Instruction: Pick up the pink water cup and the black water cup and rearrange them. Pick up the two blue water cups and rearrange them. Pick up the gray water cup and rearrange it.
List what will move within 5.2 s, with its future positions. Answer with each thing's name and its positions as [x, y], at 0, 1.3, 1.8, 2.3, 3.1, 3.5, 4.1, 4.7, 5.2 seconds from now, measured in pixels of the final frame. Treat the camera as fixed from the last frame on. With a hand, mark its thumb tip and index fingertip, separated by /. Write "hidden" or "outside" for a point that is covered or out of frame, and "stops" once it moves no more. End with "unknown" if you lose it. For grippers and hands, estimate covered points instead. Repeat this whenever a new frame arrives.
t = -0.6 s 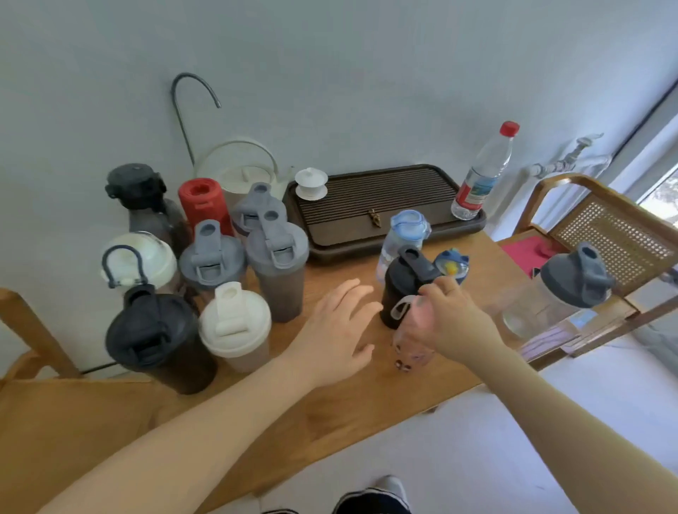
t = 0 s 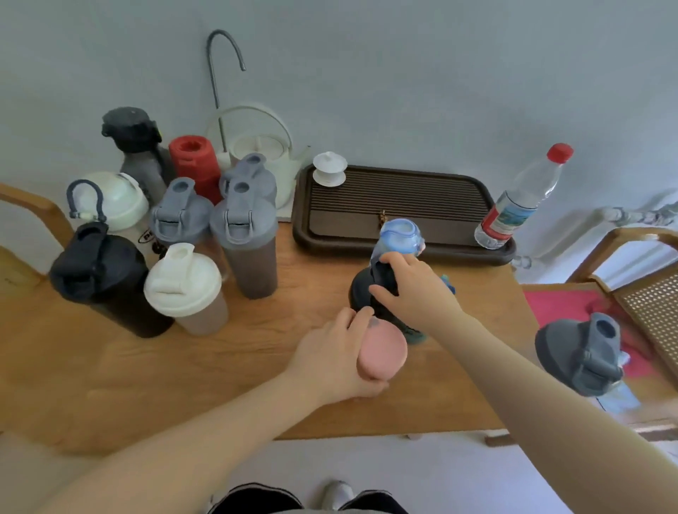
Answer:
pink-lidded water cup: [379, 351] [252, 291] [243, 284] stops
small black water cup: [373, 290] [297, 248] [303, 241] stops
clear cup with light blue lid: [396, 242] [396, 242] [396, 242] [397, 257] [316, 305] [315, 325] [304, 300] stops
teal cup with blue lid: [432, 307] [432, 307] [432, 307] [431, 316] [354, 265] [352, 252] stops
clear shaker cup with gray lid: [572, 355] [572, 355] [572, 355] [572, 355] [572, 355] [572, 355] [539, 355] [363, 280] [370, 283]
left hand: [391, 382]/[377, 303] [249, 310]/[251, 265] [354, 262]/[363, 218] [415, 263]/[404, 226] [333, 305]/[328, 260] [353, 305]/[356, 253] [463, 343]/[472, 312] [307, 317]/[323, 258] [313, 303]/[317, 246]
right hand: [369, 285]/[381, 258] [280, 251]/[305, 200] [409, 276]/[430, 253] [425, 317]/[432, 284] [350, 261]/[350, 228] [388, 258]/[397, 222] [541, 351]/[588, 300] [349, 279]/[372, 226] [349, 327]/[380, 277]

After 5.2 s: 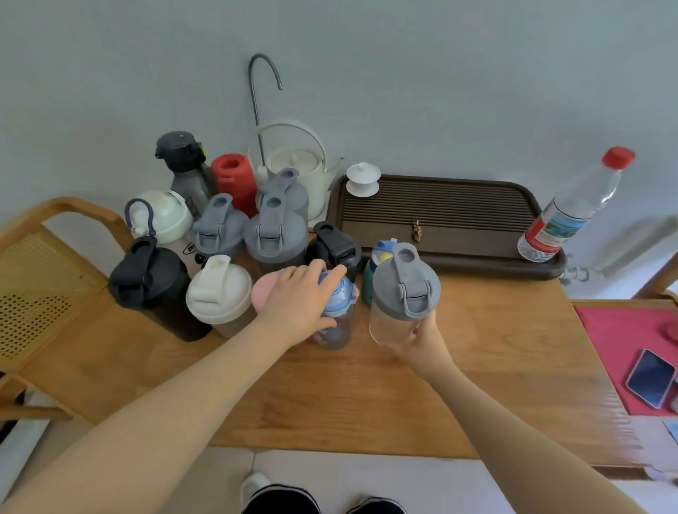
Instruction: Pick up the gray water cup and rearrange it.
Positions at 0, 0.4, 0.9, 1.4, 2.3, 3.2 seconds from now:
clear shaker cup with gray lid: [400, 296] [385, 293] [379, 299] [373, 307] [373, 307] [380, 297]
left hand: [340, 315]/[345, 259] [335, 312]/[337, 251] [340, 310]/[335, 254] [283, 304]/[271, 259] [238, 355]/[256, 305] [348, 314]/[338, 267]
right hand: [376, 341]/[410, 290] [365, 341]/[394, 295] [374, 320]/[377, 267] [351, 290]/[363, 238] [340, 347]/[387, 300] [366, 288]/[394, 244]

